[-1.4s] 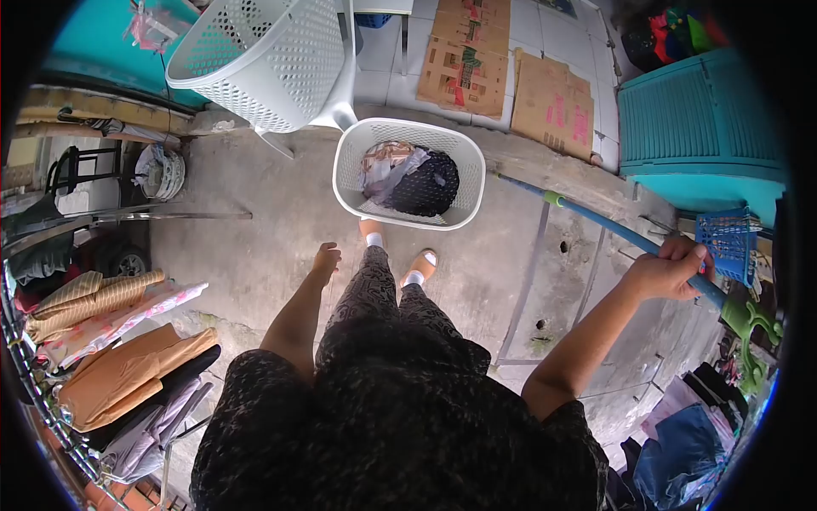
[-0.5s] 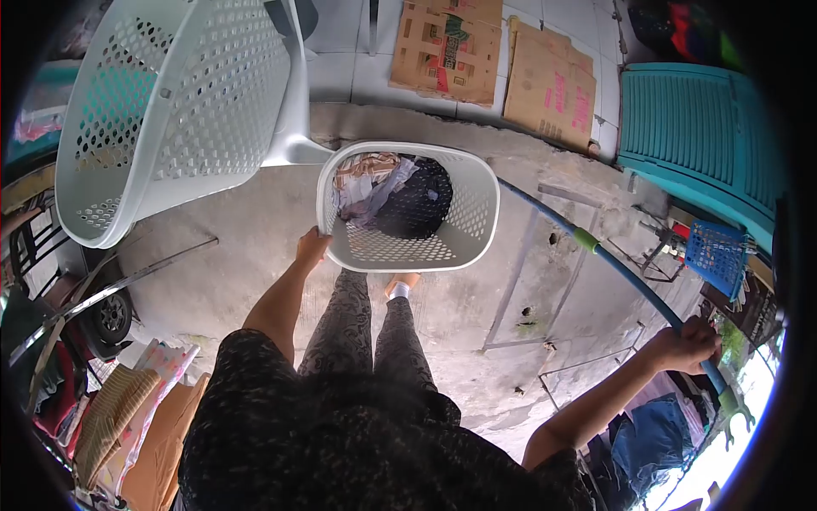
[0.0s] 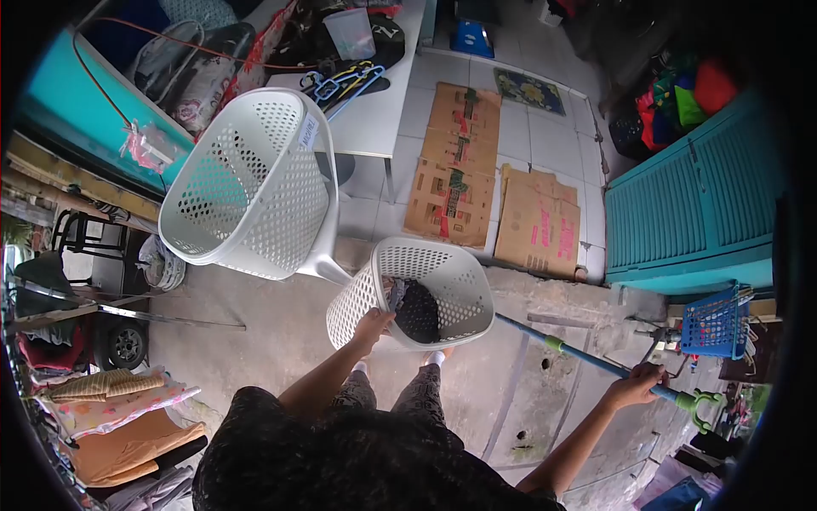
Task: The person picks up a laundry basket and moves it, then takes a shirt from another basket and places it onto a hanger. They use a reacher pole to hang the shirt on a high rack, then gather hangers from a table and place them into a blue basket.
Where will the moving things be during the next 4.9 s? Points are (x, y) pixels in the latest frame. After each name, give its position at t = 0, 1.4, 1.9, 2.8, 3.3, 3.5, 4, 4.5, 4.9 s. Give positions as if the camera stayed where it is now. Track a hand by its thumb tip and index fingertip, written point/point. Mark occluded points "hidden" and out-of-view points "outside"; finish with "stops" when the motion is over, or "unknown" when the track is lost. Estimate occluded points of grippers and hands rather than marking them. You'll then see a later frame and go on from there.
white perforated laundry basket with clothes: (415, 296) (460, 251) (513, 237) (644, 261) (623, 248) (619, 238) (615, 222) stops
blue reacher pole with green fork: (596, 362) (624, 375) (658, 413) (665, 423) (687, 346) (686, 328) (701, 299) (698, 262) (679, 227)
left hand: (393, 314)/(387, 320) (443, 252)/(440, 255) (521, 230)/(509, 231) (671, 232)/(668, 228) (638, 209)/(637, 204) (626, 186)/(631, 184) (589, 166)/(581, 163) (455, 260)/(449, 256) (420, 282)/(408, 278)
right hand: (664, 365)/(660, 370) (596, 341)/(594, 341) (644, 371)/(641, 374) (659, 394)/(654, 394) (674, 327)/(667, 327) (670, 311)/(665, 309) (684, 280)/(678, 281) (690, 246)/(684, 254) (665, 216)/(660, 225)

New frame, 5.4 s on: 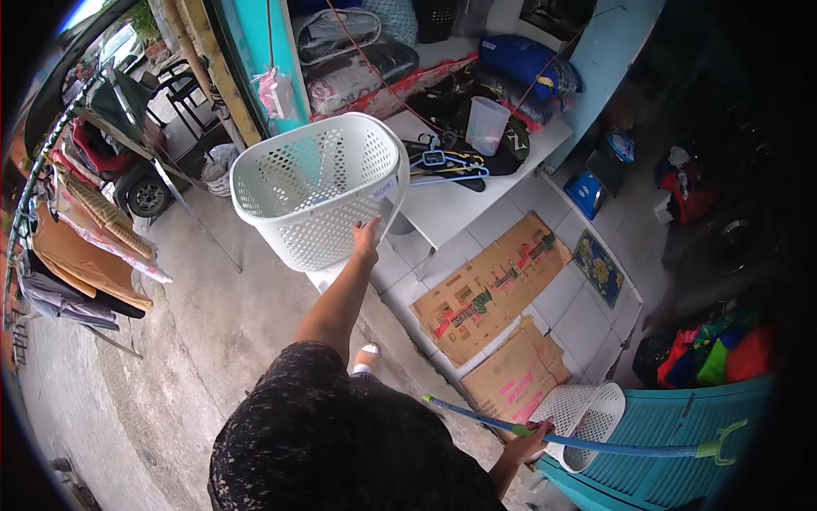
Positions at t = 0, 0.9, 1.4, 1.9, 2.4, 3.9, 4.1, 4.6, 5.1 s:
blue reacher pole with green fork: (568, 441) (537, 432) (528, 504) outside (587, 450) (661, 431) (668, 438) (665, 419) (636, 443)
white paper name label: (383, 188) hidden hidden hidden (505, 307) (649, 397) (657, 395) (651, 401) (637, 393)
left hand: (380, 218)/(360, 221) (382, 163)/(382, 166) (351, 147)/(353, 144) (330, 167)/(336, 167) (501, 307)/(509, 304) (648, 395)/(647, 385) (655, 382)/(648, 389) (646, 403)/(644, 405) (633, 399)/(630, 395)
right hand: (551, 419)/(540, 426) (519, 404)/(504, 411) (516, 457)/(502, 458) (513, 471)/(498, 471) (549, 415)/(551, 410) (642, 413)/(638, 414) (654, 408)/(651, 409) (649, 408)/(648, 409) (626, 418)/(626, 423)

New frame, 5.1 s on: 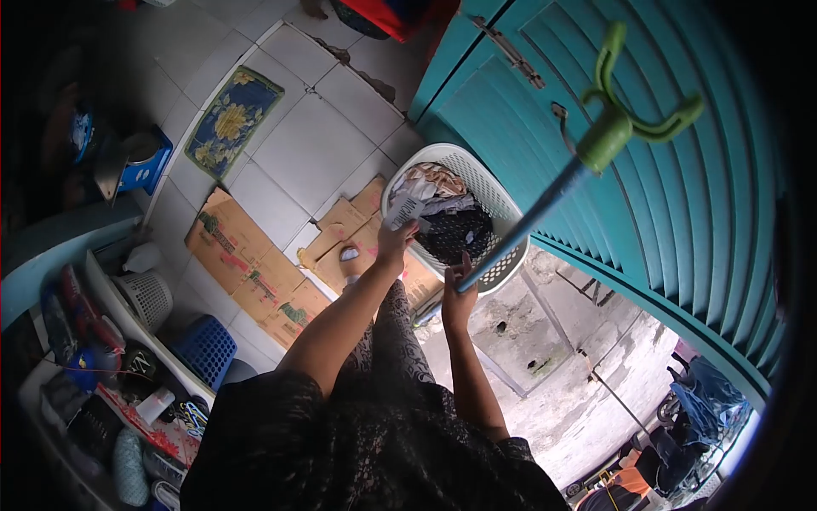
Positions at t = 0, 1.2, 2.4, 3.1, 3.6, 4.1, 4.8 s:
blue reacher pole with green fork: (523, 227) (558, 287) outside outside outside (211, 496) (205, 485)
light blue T-shirt: hidden hidden hidden (259, 480) (259, 480) (259, 480) (278, 433)
left hand: (416, 221)/(408, 216) (378, 241)/(358, 229) (333, 466)/(334, 462) (305, 466)/(309, 461) (283, 506)/(282, 505) (255, 490)/(253, 487) (274, 433)/(278, 431)
right hand: (449, 272)/(461, 258) (474, 301)/(474, 290) (217, 491)/(220, 484) (237, 487)/(238, 481) (227, 489)/(231, 485) (230, 469)/(231, 463) (234, 460)/(227, 453)

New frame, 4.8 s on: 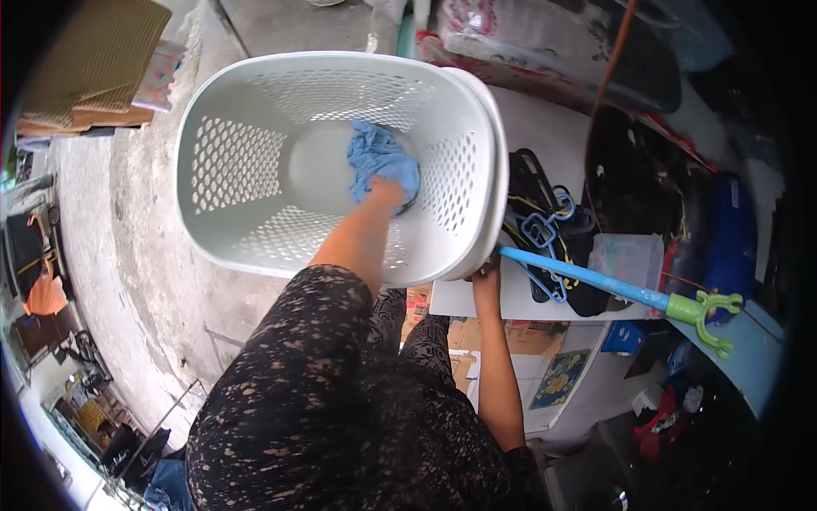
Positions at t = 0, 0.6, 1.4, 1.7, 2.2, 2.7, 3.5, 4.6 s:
blue reacher pole with green fork: (555, 267) (498, 274) stops
light blue T-shirt: (383, 166) (377, 170) (385, 167) (385, 162) hidden (232, 496) (319, 482) (357, 481)
left hand: (394, 193)/(388, 187) (379, 174)/(379, 176) (387, 175)/(380, 179) (376, 131)/(378, 136) unknown
right hand: (469, 262)/(486, 244) (499, 306)/(500, 297) (507, 361)/(507, 357) (483, 340)/(482, 330) outside (167, 495)/(153, 478) (299, 506)/(291, 489) outside/(337, 488)

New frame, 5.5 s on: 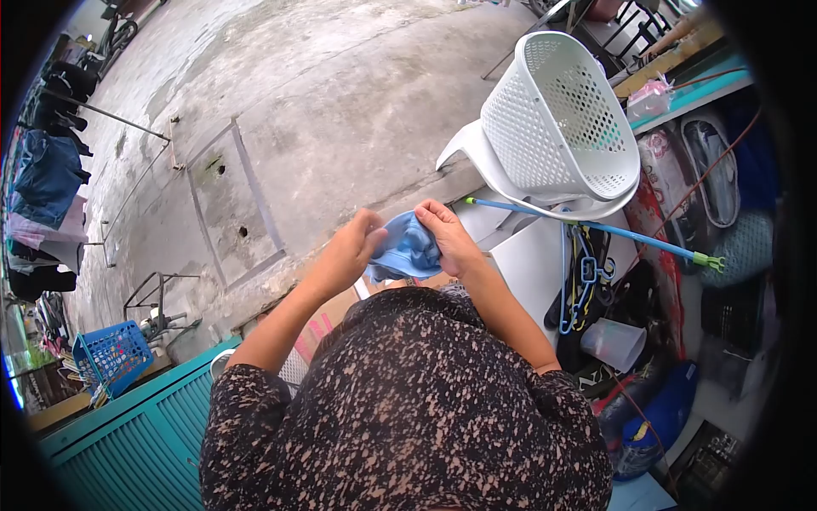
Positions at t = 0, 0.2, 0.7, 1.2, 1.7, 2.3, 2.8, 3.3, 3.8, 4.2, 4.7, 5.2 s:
light blue T-shirt: (408, 247) (418, 251) (456, 233) (424, 219) (431, 205) (502, 203) (572, 223) (431, 206) (389, 223) (383, 220) (391, 144) (371, 173)
light blue plastic hanger: (578, 273) (578, 273) (578, 273) (565, 265) (576, 289) (559, 264) (531, 180) (536, 125) (296, 126) (296, 47) outside outside
left hand: (384, 242)/(379, 232) (388, 245)/(390, 230) (359, 217)/(390, 196) (339, 153)/(360, 128) (331, 183)/(350, 135) (454, 207)/(477, 163) (540, 226)/(596, 166) (381, 138)/(386, 114) (191, 228)/(182, 218) (165, 183)/(156, 160) (119, 120)/(124, 111) unknown
right hand: (419, 208)/(415, 215) (409, 217)/(403, 224) (513, 231)/(507, 235) (561, 296)/(571, 295) (588, 309)/(588, 311) (595, 297)/(601, 288) (591, 210)/(604, 198) (468, 238)/(481, 217) (531, 134)/(538, 132) (510, 67)/(523, 47) outside outside

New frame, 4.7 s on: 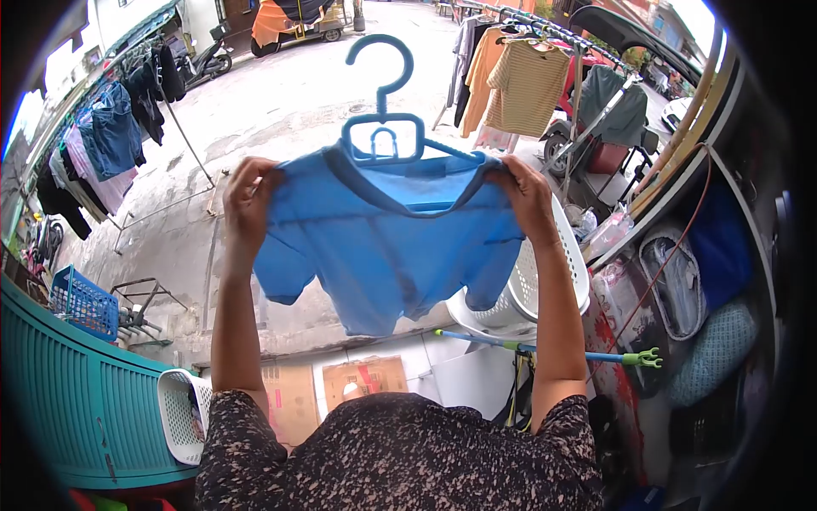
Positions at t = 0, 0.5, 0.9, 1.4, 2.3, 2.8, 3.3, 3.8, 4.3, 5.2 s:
blue reacher pole with green fork: (530, 349) (530, 349) (530, 349) (578, 358) (576, 347) (579, 273) (303, 186) (347, 142) (390, 37) (325, 46)
light blue T-shirt: (383, 243) (371, 247) (381, 237) (374, 279) (368, 259) (312, 227) (259, 165) (309, 130) (379, 65) outside
light blue plastic hanger: (383, 147) (352, 133) (348, 105) (386, 197) (345, 113) (249, 97) (203, 68) (290, 36) outside hidden
left hand: (277, 173)/(279, 170) (328, 110)/(310, 113) (306, 90)/(296, 93) (341, 172)/(336, 175) (331, 109)/(330, 118) (279, 87)/(284, 93) (225, 72)/(241, 63) (291, 40)/(298, 32) (390, 195)/(370, 178) outside
right hand: (493, 176)/(496, 165) (465, 170)/(476, 148) (515, 178)/(513, 172) (512, 334)/(508, 336) (553, 340)/(553, 337) (507, 309)/(508, 301) (332, 237)/(337, 220) (355, 187)/(364, 178) (385, 73)/(385, 70) (376, 120)/(389, 109)

